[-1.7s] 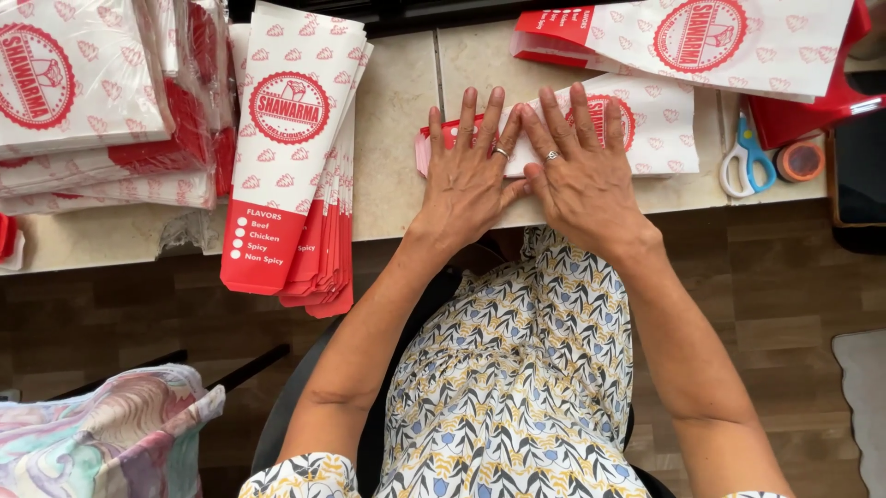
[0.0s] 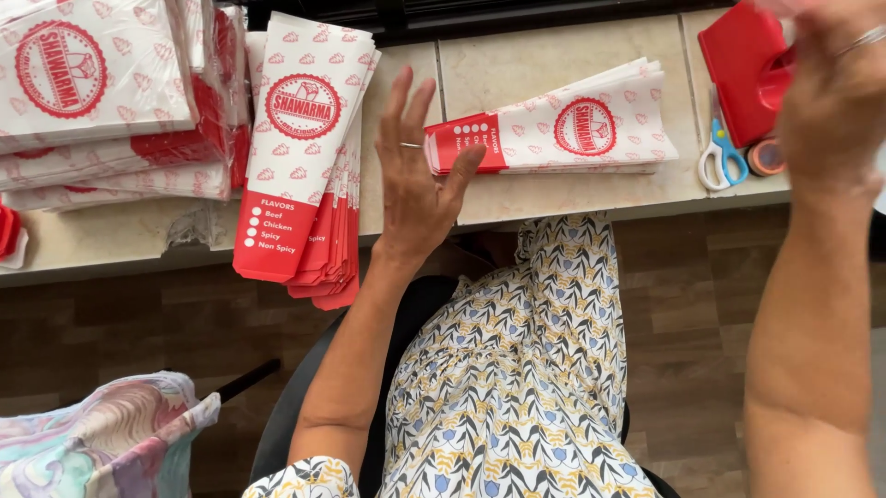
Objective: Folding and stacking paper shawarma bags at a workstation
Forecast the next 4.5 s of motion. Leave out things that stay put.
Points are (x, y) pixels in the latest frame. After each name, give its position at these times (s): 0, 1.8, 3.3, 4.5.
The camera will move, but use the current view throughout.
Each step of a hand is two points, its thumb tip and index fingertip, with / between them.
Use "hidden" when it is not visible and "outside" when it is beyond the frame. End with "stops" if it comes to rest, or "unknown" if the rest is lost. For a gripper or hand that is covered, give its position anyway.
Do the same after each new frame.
bunch of red and white shawarma bags: (789, 7) (773, 104) (606, 211) (673, 323)
left hand: (482, 145)/(429, 83) (511, 80)/(500, 84) (577, 197)/(560, 191) (530, 111)/(524, 109)
right hand: (806, 2)/outside (840, 141)/(835, 154) (588, 172)/(605, 166) (712, 320)/(703, 320)

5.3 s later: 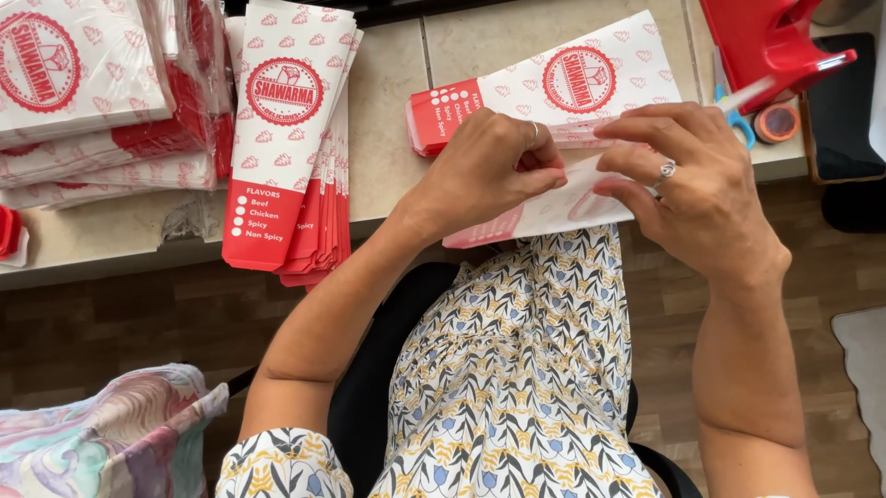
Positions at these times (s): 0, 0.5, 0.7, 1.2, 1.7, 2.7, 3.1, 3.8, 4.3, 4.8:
bunch of red and white shawarma bags: (588, 194) (634, 226) (657, 269) (604, 62) (542, 88) stops
bunch of red and white shawarma bags: (281, 131) (281, 131) (281, 131) (281, 131) (281, 131) (281, 131) (281, 131) (281, 131) (283, 123) (351, 77)
red and white shawarma bag: hidden (578, 81) (566, 95) (542, 121) hidden hidden hidden hidden hidden hidden
left hand: (559, 176)/(553, 176) (523, 35)/(512, 30) unknown
right hand: (587, 174)/(605, 161) (643, 270)/(654, 276) (717, 323)/(698, 309) (703, 13)/(686, 24) (558, 171)/(533, 45) (534, 104)/(529, 46) (528, 117)/(526, 60) (592, 94)/(603, 32) (636, 96)/(673, 9) (672, 94)/(687, 28)

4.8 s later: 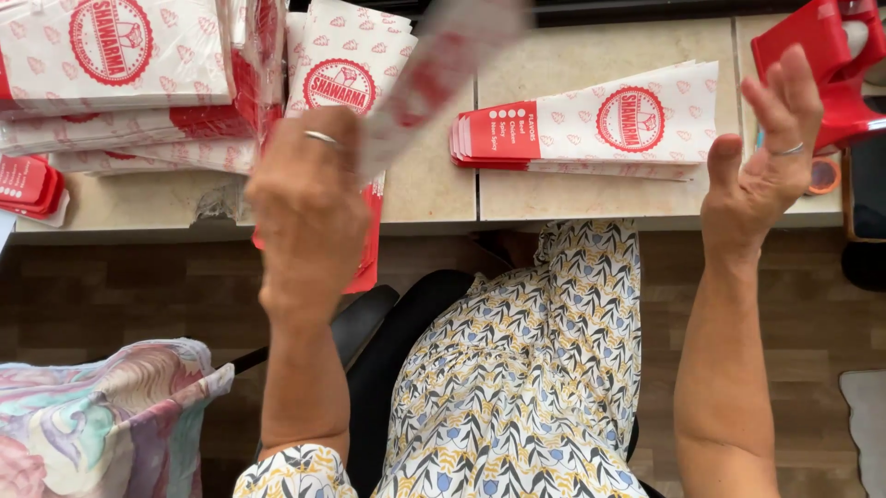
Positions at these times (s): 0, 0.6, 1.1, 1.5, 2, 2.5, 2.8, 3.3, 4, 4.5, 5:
bunch of red and white shawarma bags: (415, 90) (606, 187) (614, 187) (605, 196) (643, 393) (647, 368) (628, 353) (613, 320) (586, 261) (587, 257) (578, 242)
red and white shawarma bag: hidden hidden hidden hidden (622, 121) (613, 107) (602, 114) stops
left hand: (342, 135)/(355, 136) (551, 236)/(553, 197) (542, 213)/(533, 206) (535, 221)/(515, 213) (582, 50)/(567, 44) (568, 111)/(579, 104) (572, 143)/(575, 113) (615, 213)/(585, 173) (524, 316)/(562, 229) (509, 313)/(539, 216) (492, 305)/(514, 206)
right hand: (725, 142)/(746, 80) (732, 162)/(743, 113) (710, 172)/(761, 121) (698, 199)/(730, 187) (859, 419)/(830, 418) (791, 374)/(781, 353) (744, 344)/(751, 321) (688, 257)/(726, 259) (678, 227)/(692, 220) (679, 214)/(698, 194) (677, 207)/(723, 148)

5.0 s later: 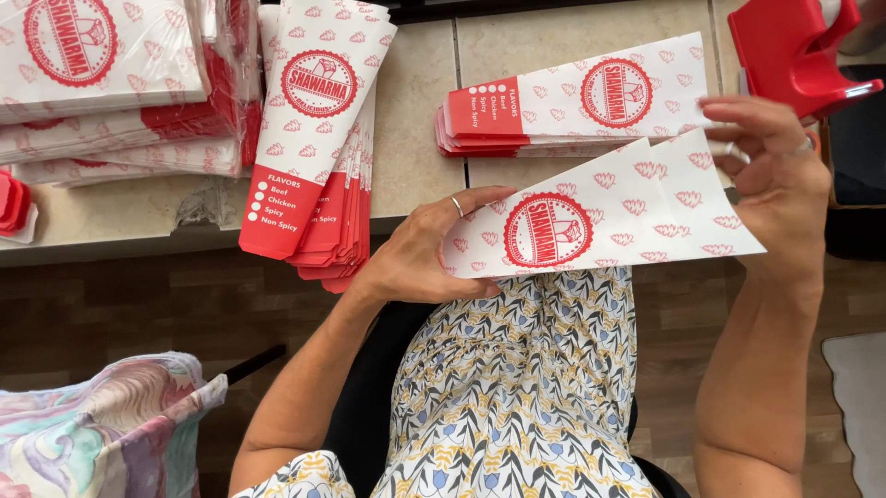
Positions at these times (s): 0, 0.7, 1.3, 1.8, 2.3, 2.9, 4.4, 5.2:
bunch of red and white shawarma bags: (574, 224) (626, 264) (633, 228) (633, 309) (644, 420) (636, 283) (631, 263) (642, 256)
red and white shawarma bag: hidden hidden hidden (640, 180) (621, 137) (600, 89) stops
left hand: (491, 294)/(507, 191) (520, 242)/(523, 234) (539, 233)/(527, 226) (547, 131)/(542, 136) unknown
right hand: (671, 183)/(713, 120) (712, 194)/(737, 187) (713, 235)/(786, 200) (829, 223)/(874, 207) (788, 418)/(779, 404) (733, 268)/(738, 246) (704, 259)/(713, 245) (718, 257)/(719, 248)

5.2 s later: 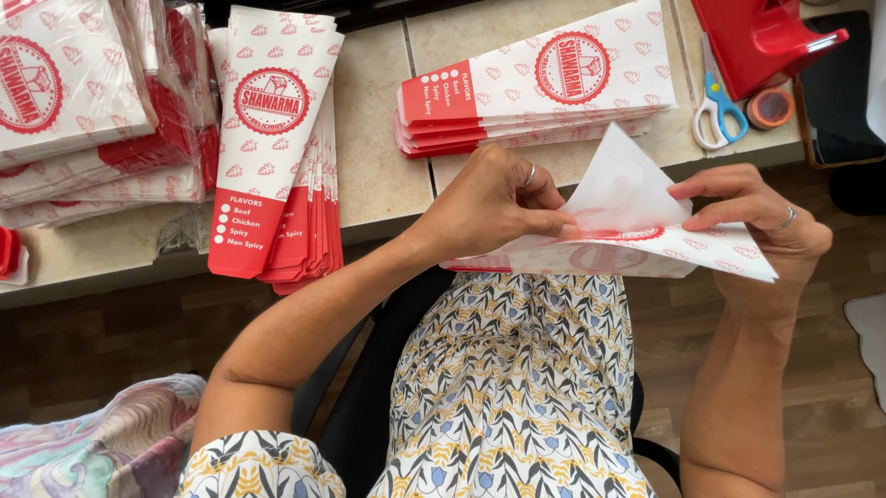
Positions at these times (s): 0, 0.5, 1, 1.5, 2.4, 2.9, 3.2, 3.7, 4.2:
bunch of red and white shawarma bags: (609, 242) (597, 303) (608, 385) (618, 285) (632, 262) (656, 277) (656, 290) (642, 284) (637, 280)
red and white shawarma bag: hidden (572, 130) (539, 73) (533, 77) (533, 77) hidden hidden hidden hidden
red and white shawarma bag: hidden hidden hidden hidden hidden (544, 62) (540, 68) (538, 79) (538, 82)
left hand: (576, 230)/(559, 227) (544, 70)/(525, 76) (535, 13)/(537, 50) (600, 233)/(560, 233) (557, 221)/(559, 228) outside (545, 125)/(518, 100) (482, 133)/(483, 78) (558, 105)/(551, 19)
right hand: (686, 236)/(689, 226) (781, 262)/(764, 263) (801, 396)/(790, 390) (747, 296)/(725, 266) (724, 278)/(730, 251) (793, 315)/(762, 274) (808, 305)/(758, 275) (774, 299)/(736, 271) (775, 288)/(726, 262)

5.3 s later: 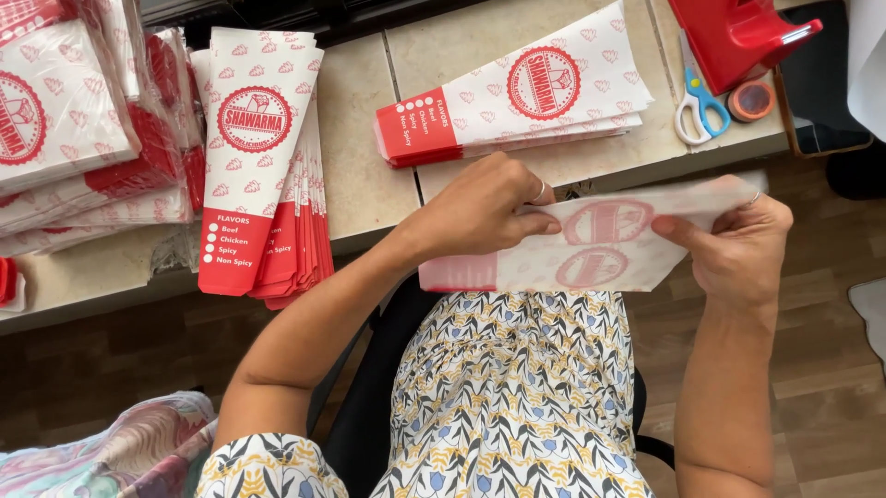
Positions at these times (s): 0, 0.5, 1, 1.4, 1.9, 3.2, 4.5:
bunch of red and white shawarma bags: (588, 246) (585, 220) (610, 244) (591, 291) (576, 225) (623, 294) (533, 91)
red and white shawarma bag: hidden hidden hidden hidden hidden (540, 69) (527, 41)
left hand: (558, 227)/(524, 225) (558, 242)/(497, 205) unknown
right hand: (656, 225)/(686, 197) (664, 228)/(703, 194) (750, 289)/(752, 271) (688, 246)/(706, 234) (669, 221)/(722, 171) (839, 358)/(801, 326) (616, 85)/(593, 14)

